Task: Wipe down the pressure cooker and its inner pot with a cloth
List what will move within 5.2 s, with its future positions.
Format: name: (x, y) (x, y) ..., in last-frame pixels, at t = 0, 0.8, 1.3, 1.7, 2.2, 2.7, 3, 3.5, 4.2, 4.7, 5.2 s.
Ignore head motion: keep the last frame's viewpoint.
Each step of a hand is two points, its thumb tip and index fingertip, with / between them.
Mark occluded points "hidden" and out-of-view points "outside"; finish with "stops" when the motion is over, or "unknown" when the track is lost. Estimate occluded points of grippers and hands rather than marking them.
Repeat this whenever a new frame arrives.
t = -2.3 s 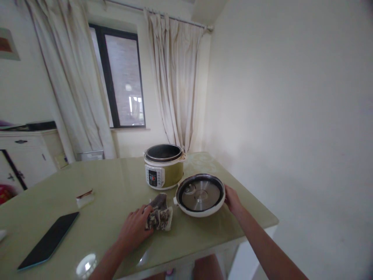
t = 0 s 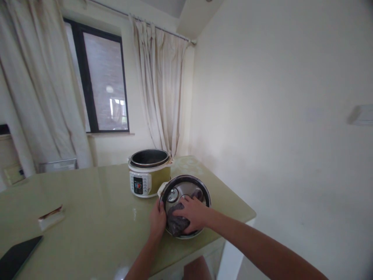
pressure cooker lid: (185, 205) (178, 205) (174, 201) (174, 202) (174, 201) (174, 202) (174, 200) (174, 202) (174, 199) stops
gray patterned cloth: (178, 219) (183, 191) (188, 203) (170, 205) (178, 216) (183, 202) (180, 221) (181, 201) (176, 225) (186, 201) (173, 220)
left hand: (161, 202)/(163, 198) (153, 205)/(152, 200) (151, 204)/(151, 201) (150, 205)/(152, 202) (150, 204)/(152, 200) stops
right hand: (183, 233)/(173, 214) (173, 190)/(169, 180) (182, 209)/(178, 198) (161, 206)/(161, 196) (172, 223)/(170, 215) (178, 191)/(178, 185) (169, 222)/(168, 210) (178, 187)/(177, 182) (164, 215)/(165, 205) (178, 190)/(179, 184) (162, 209)/(165, 200)

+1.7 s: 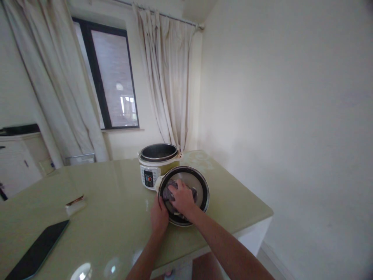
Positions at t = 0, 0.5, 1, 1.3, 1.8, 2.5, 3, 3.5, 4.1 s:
gray patterned cloth: (180, 198) (188, 209) (193, 196) (190, 214) (191, 194) (186, 218) (196, 194) (183, 213) (198, 209)
right hand: (171, 199)/(170, 189) (182, 216)/(180, 208) (187, 185)/(187, 178) (179, 214)/(178, 203) (187, 181)/(186, 176) (174, 208)/(175, 198) (188, 184)/(189, 178) (172, 202)/(175, 193) (189, 204)/(188, 192)

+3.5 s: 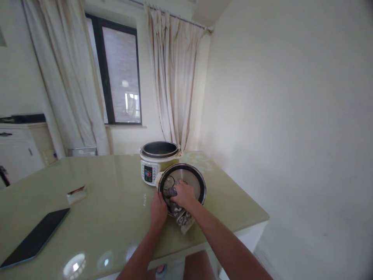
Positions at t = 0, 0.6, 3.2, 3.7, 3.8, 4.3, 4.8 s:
gray patterned cloth: (180, 211) (195, 209) (176, 166) (213, 207) (209, 216) (170, 205) (198, 194)
right hand: (171, 199)/(174, 191) (186, 203)/(186, 191) (171, 177)/(169, 179) (201, 204)/(198, 195) (196, 211)/(192, 203) (163, 190)/(164, 182) (194, 189)/(190, 191)

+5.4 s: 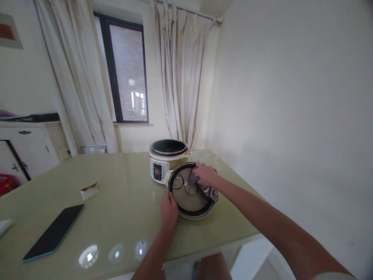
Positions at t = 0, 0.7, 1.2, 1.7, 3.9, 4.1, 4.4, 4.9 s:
gray patterned cloth: (206, 186) (201, 191) (190, 208) (203, 197) (188, 205) (188, 204) (191, 185) (201, 197)
right hand: (199, 180)/(195, 175) (195, 180)/(193, 174) (183, 194)/(182, 188) (199, 187)/(197, 179) (183, 189)/(184, 185) (183, 187)/(184, 183) (187, 171)/(186, 169) (194, 192)/(196, 182)

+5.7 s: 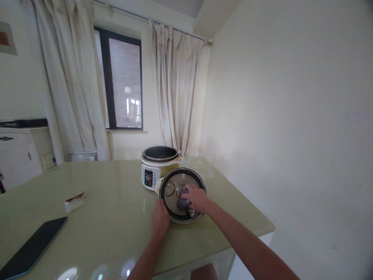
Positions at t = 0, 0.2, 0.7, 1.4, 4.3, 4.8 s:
gray patterned cloth: (188, 201) (194, 193) (189, 181) (186, 218) (201, 193) (189, 184)
right hand: (188, 204)/(182, 198) (187, 184)/(184, 183) (182, 176)/(178, 175) (186, 224)/(179, 202) (192, 191)/(192, 192) (182, 180)/(179, 179)

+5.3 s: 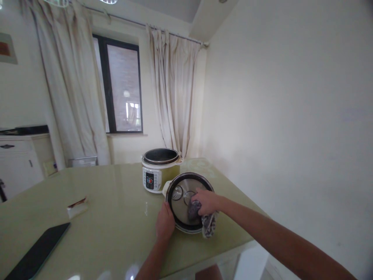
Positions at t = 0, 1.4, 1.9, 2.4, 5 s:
pressure cooker lid: (191, 202) hidden (185, 198) (183, 201) (179, 202)
gray patterned cloth: (203, 215) (183, 191) (186, 200) (188, 200) (206, 189)
right hand: (199, 214)/(192, 205) (180, 190)/(175, 180) (191, 188)/(192, 175) (202, 197)/(200, 191) (199, 201)/(196, 200)

